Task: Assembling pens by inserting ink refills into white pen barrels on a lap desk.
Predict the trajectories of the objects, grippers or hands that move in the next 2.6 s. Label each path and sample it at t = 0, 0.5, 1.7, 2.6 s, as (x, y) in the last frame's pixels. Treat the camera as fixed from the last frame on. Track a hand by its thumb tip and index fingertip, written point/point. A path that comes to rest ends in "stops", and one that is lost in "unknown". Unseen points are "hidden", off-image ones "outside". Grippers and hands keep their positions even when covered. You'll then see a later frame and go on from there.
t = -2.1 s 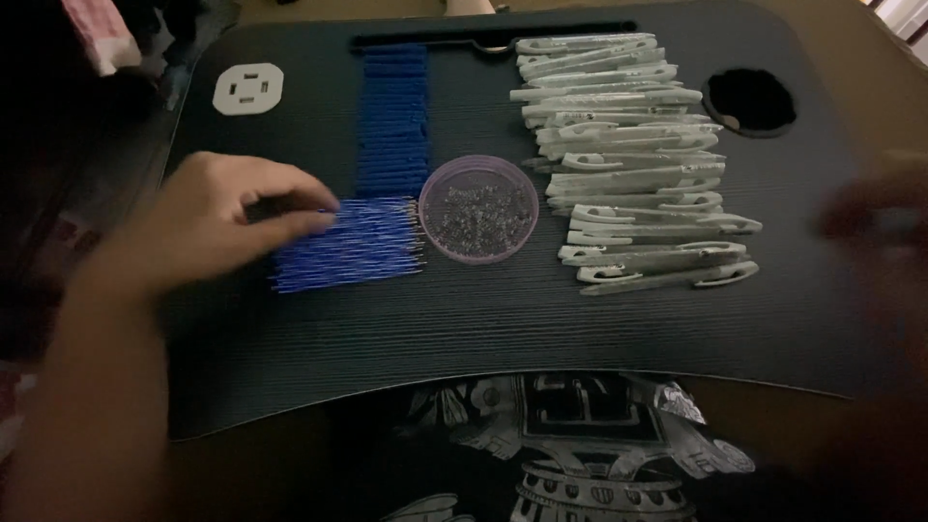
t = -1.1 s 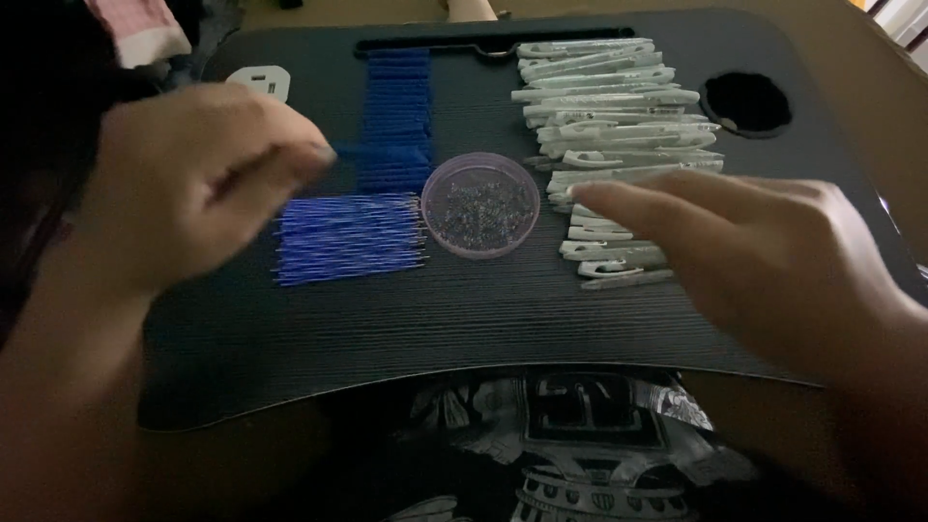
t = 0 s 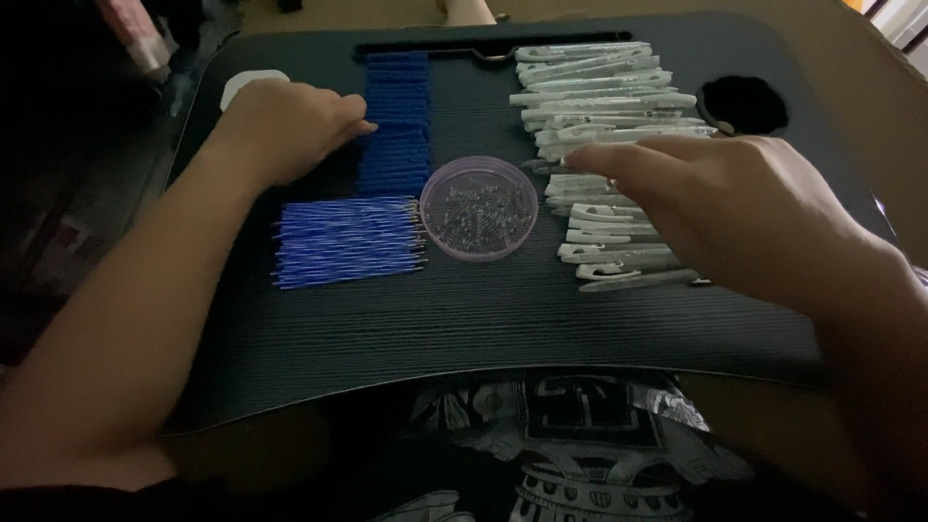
white pen barrel: (700, 281) (706, 280) (637, 127) (620, 115)
left hand: (363, 122)/(332, 128) (359, 91)/(327, 96) (476, 192)/(457, 140) (388, 221)/(392, 207)
right hand: (637, 189)/(584, 152) (636, 179)/(572, 148) (607, 163)/(573, 153) (622, 105)/(612, 87)

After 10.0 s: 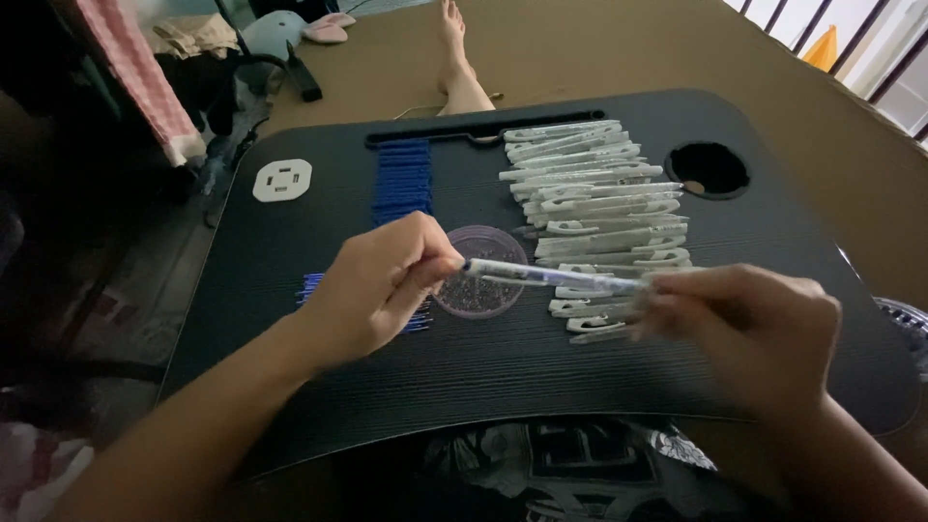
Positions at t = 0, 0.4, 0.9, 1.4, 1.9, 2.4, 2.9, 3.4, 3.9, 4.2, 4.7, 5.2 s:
white pen barrel: (558, 277) (627, 217) (607, 228) (601, 236) (578, 271) (569, 285) (566, 309) (576, 330) (590, 273) (591, 270) (593, 276) (704, 188)
blue pen plunger: (464, 265) (411, 199) (404, 204) stops
blue ink refill: (566, 278) (634, 219) (617, 230) (609, 237) (582, 273) (569, 286) (563, 311) (563, 334) (444, 289) (392, 281) (371, 294) hidden
left hand: (454, 268)/(452, 273) (372, 197)/(373, 207) (370, 215)/(368, 209) (371, 211)/(370, 199) (460, 282)/(475, 231) (474, 297)/(473, 282) (480, 331)/(496, 320) (491, 357)/(500, 354) (366, 315)/(356, 325) (327, 307)/(320, 314) (307, 309)/(295, 317) (309, 200)/(297, 249)
right hand: (660, 298)/(666, 285) (715, 257)/(724, 256) (702, 264)/(709, 259) (692, 268)/(700, 264) (662, 286)/(665, 289) (650, 299)/(657, 300) (645, 314)/(652, 312) (662, 338)/(650, 318) (659, 300)/(663, 283) (649, 302)/(648, 282) (650, 303)/(648, 283) (787, 220)/(790, 219)

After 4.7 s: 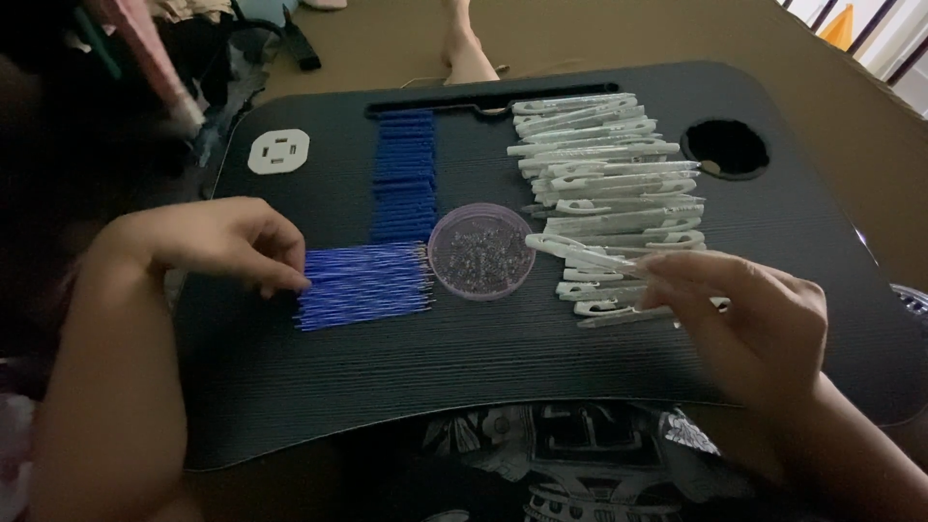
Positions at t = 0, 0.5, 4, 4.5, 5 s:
white pen barrel: (603, 258) (727, 165) hidden hidden hidden
white pen barrel: hidden hidden hidden (620, 319) (560, 377)
blue pen plunger: hidden hidden hidden (601, 318) (527, 375)
left hand: (299, 288)/(286, 297) (299, 171)/(288, 224) (498, 408)/(475, 413) (506, 407)/(507, 385) (529, 389)/(522, 373)
right hand: (663, 288)/(662, 266) (817, 200)/(820, 199) unknown

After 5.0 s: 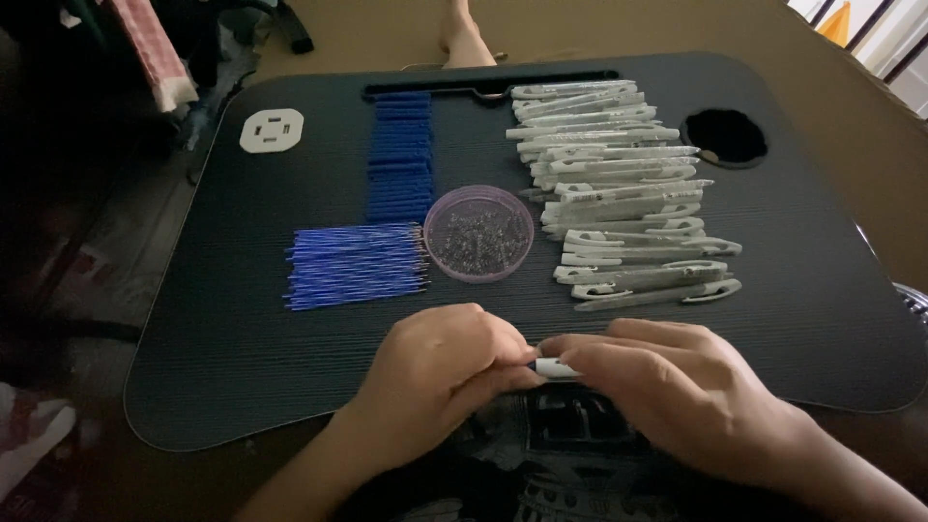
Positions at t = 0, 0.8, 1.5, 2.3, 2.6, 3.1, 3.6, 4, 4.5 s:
white pen barrel: (566, 368) (561, 365) hidden hidden (601, 302) (622, 295) (576, 261) (457, 221) (591, 159)
blue pen plunger: (531, 367) (534, 362) (408, 169) (403, 178) (407, 177) hidden hidden hidden hidden
left hand: (534, 379)/(527, 364) (503, 369)/(517, 347) (377, 159)/(351, 169) (367, 174)/(353, 165) (384, 175)/(364, 161) (391, 203)/(380, 199) (397, 192)/(386, 187) (430, 247)/(454, 214) (332, 253)/(326, 240)
right hand: (583, 384)/(575, 346) (595, 389)/(560, 341) (617, 338)/(576, 302) (623, 337)/(578, 293) (633, 333)/(610, 292) (651, 316)/(632, 288) (611, 268)/(578, 240) (518, 203)/(496, 207) (558, 198)/(521, 189)

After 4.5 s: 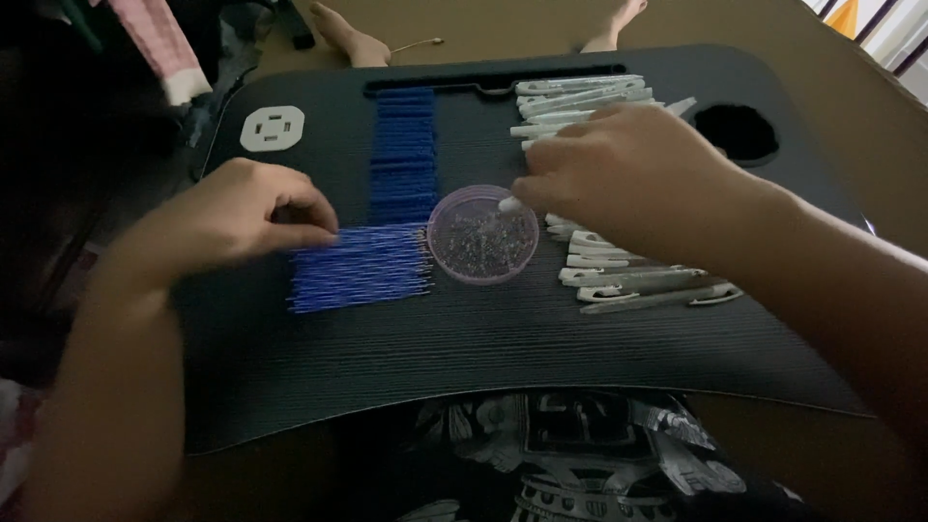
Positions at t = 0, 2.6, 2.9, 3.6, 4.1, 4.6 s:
white pen barrel: hidden (669, 254) (565, 253) (687, 184) (714, 158) (607, 219)
blue pen plunger: hidden (523, 276) (445, 265) (381, 168) (394, 166) (389, 156)
blue ink refill: hidden (677, 254) (572, 252) (486, 167) (471, 176) (474, 163)
left hand: (334, 249)/(328, 236) (425, 267)/(441, 230) (444, 279)/(462, 255) (324, 169)/(347, 180) (353, 174)/(358, 159) (342, 161)/(351, 149)
right hand: (563, 194)/(525, 184) (870, 251)/(861, 258) (700, 242)/(676, 239) (849, 202)/(838, 219) (853, 183)/(848, 173) (725, 226)/(731, 220)

